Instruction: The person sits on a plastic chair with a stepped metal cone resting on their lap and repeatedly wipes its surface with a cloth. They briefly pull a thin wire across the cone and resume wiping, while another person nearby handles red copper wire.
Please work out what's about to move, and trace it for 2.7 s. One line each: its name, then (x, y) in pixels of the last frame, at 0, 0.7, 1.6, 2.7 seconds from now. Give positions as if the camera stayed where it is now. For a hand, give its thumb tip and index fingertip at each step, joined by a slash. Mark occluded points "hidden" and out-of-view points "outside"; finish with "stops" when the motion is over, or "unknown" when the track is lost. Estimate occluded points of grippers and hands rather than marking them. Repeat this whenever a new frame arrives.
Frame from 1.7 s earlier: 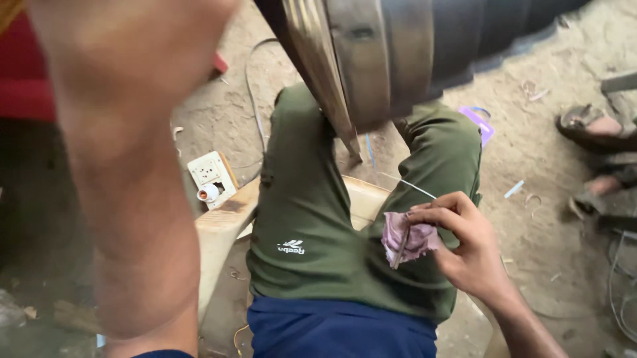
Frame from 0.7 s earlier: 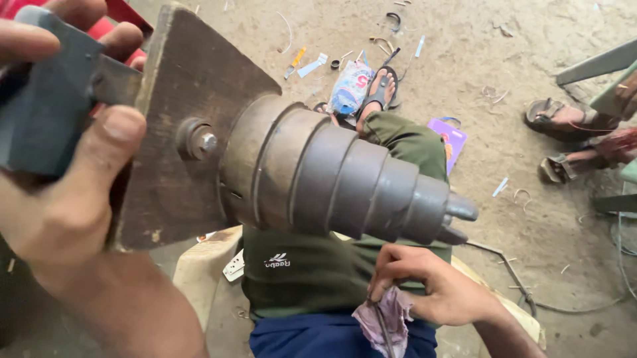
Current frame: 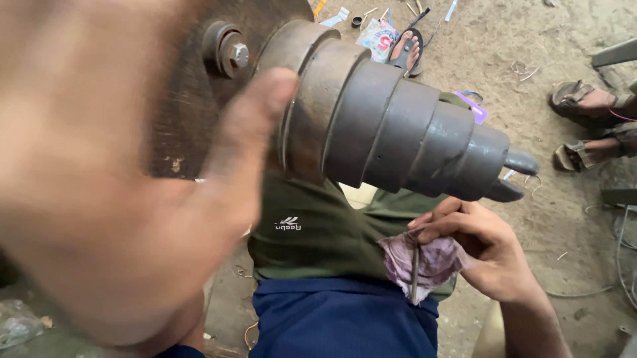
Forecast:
stepped metal cone on a wooden plate: (363, 124) (337, 162) stops
purple cloth: (423, 264) (448, 270) (394, 300) (424, 290)
short metal rod: (415, 271) (430, 256) (394, 280) (436, 244)
left hand: (214, 128)/(175, 132) (422, 272)/(417, 258) (377, 283)/(372, 268) (431, 253)/(424, 244)
right hand: (436, 248)/(427, 240) (440, 261)/(449, 251) (420, 292)/(420, 277) (427, 268)/(426, 246)

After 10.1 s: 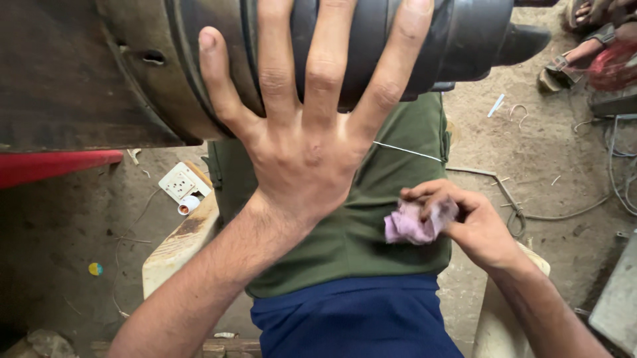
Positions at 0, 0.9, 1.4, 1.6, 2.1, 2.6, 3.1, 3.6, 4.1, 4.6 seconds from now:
stepped metal cone on a wooden plate: (318, 55) (308, 45) (323, 24) (316, 22) (315, 32) (331, 19) (324, 28) (296, 37) (286, 39) (286, 37)
purple cloth: (418, 221) (408, 198) (408, 176) (411, 170) (431, 154) (429, 126) (461, 126) (589, 81) outside (460, 174)
bent white wire piece: (408, 151) (408, 151) (408, 151) (408, 151) (408, 151) (408, 151) (408, 151) (408, 151) (408, 151) (432, 142)
left hand: (375, 82)/(409, 13) (377, 78)/(418, 16) (374, 72)/(412, 6) (371, 77)/(410, 7) (372, 82)/(410, 18) (378, 67)/(405, 0) (368, 83)/(399, 13) (385, 92)/(377, 30) (376, 100)/(366, 33) (372, 102)/(370, 36)
right hand: (434, 228)/(422, 210) (436, 207)/(419, 195) (423, 179)/(419, 152) (425, 167)/(417, 153) (440, 162)/(434, 141) (413, 131)/(406, 110) (459, 130)/(465, 108) (577, 80)/(581, 64) (632, 70)/outside (466, 180)/(447, 163)

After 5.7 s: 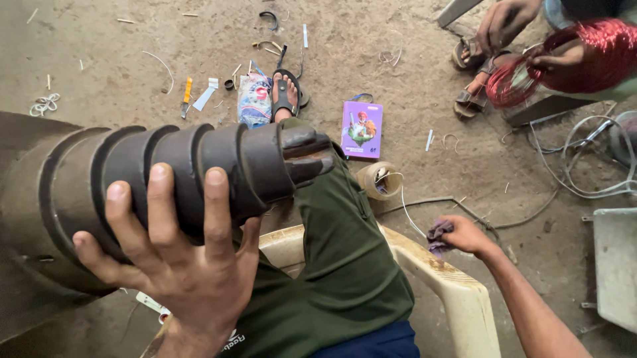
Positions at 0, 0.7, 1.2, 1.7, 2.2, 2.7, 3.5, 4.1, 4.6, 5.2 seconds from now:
stepped metal cone on a wooden plate: (171, 187) (161, 190) (175, 185) (188, 175) (192, 157) (198, 153) (200, 150) (202, 149) (187, 172) (190, 166)
purple cloth: (439, 237) (511, 117) (514, 81) (399, 179) (408, 95) (313, 181) (367, 109) (478, 41) (529, 97) (441, 133)
bent white wire piece: (406, 211) (390, 198) (390, 198) hidden hidden hidden hidden hidden hidden hidden
thin copper wire strand: hidden hidden hidden hidden hidden hidden hidden (372, 55) (484, 69) (375, 145)
left hand: (259, 212)/(217, 174) (263, 207)/(219, 165) (258, 200)/(231, 163) (237, 179)/(233, 140) (243, 171)/(237, 128) (263, 162)/(242, 125) (273, 159)/(282, 149) (276, 162)/(281, 140) (262, 176)/(263, 171) (252, 177)/(252, 155)
right hand: (436, 237)/(424, 232) (514, 116)/(509, 98) (505, 70)/(503, 54) (396, 176)/(394, 166) (392, 97)/(397, 81) (309, 183)/(305, 157) (355, 109)/(359, 79) (474, 32)/(466, 4) (535, 97)/(540, 67) (425, 129)/(428, 121)

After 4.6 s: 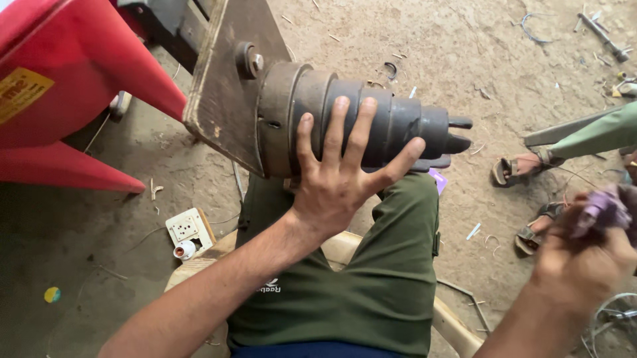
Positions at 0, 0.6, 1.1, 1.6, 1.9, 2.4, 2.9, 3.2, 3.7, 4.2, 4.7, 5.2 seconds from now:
stepped metal cone on a wooden plate: (350, 127) (349, 126) (353, 125) (349, 127) (353, 126) (351, 126) (355, 128) (376, 142) (378, 151) (373, 148) (370, 157) (377, 155)
purple cloth: (605, 212) (521, 204) (591, 190) (534, 165) (571, 162) (500, 160) (492, 166) (505, 187) (502, 191) (553, 237) (581, 216) (601, 219)
thin copper wire strand: (575, 176) (461, 189) (513, 182) (463, 171) (496, 149) (463, 154) hidden hidden hidden hidden hidden hidden
left hand: (387, 159)/(414, 148) (375, 157)/(402, 138) (382, 159)/(400, 133) (387, 158)/(411, 139) (386, 153)/(413, 128) (381, 151)/(406, 119) (385, 164)/(415, 135) (399, 176)/(435, 151) (392, 187)/(438, 166) (387, 235)/(425, 161) (446, 201)/(419, 161) (400, 188)/(427, 147)
right hand: (610, 214)/(623, 194) (509, 195)/(516, 190) (576, 178)/(603, 169) (525, 151)/(539, 147) (557, 151)/(563, 148) (509, 160)/(508, 139) (491, 164)/(494, 149) (503, 180)/(506, 163) (505, 184)/(514, 170) (541, 226)/(546, 213) (570, 206)/(575, 196) (591, 210)/(591, 202)

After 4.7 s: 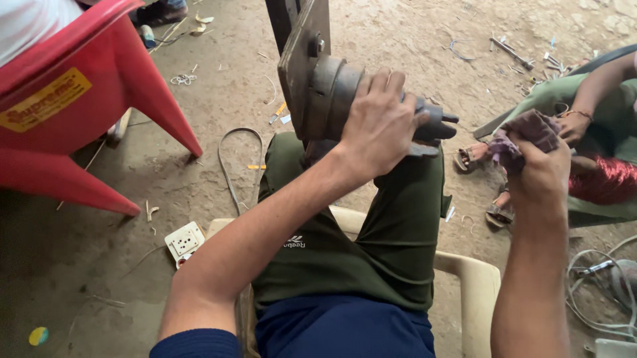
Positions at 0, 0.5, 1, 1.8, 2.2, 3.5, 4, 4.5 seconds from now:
purple cloth: (523, 137) (535, 132) (546, 136) (532, 117) (537, 108) (481, 61) (460, 90) (464, 93)
left hand: (430, 123)/(405, 102) (394, 131)/(409, 92) (395, 124)/(409, 90) (428, 121)/(400, 116) (406, 130)/(407, 111) (411, 117)/(445, 98) (417, 124)/(451, 110) (419, 126)/(448, 111)
right hand: (514, 133)/(515, 124) (527, 128)/(526, 123) (533, 128)/(537, 120) (518, 114)/(519, 107) (530, 108)/(525, 105) (467, 55)/(466, 39) (442, 84)/(439, 77) (453, 92)/(448, 83)

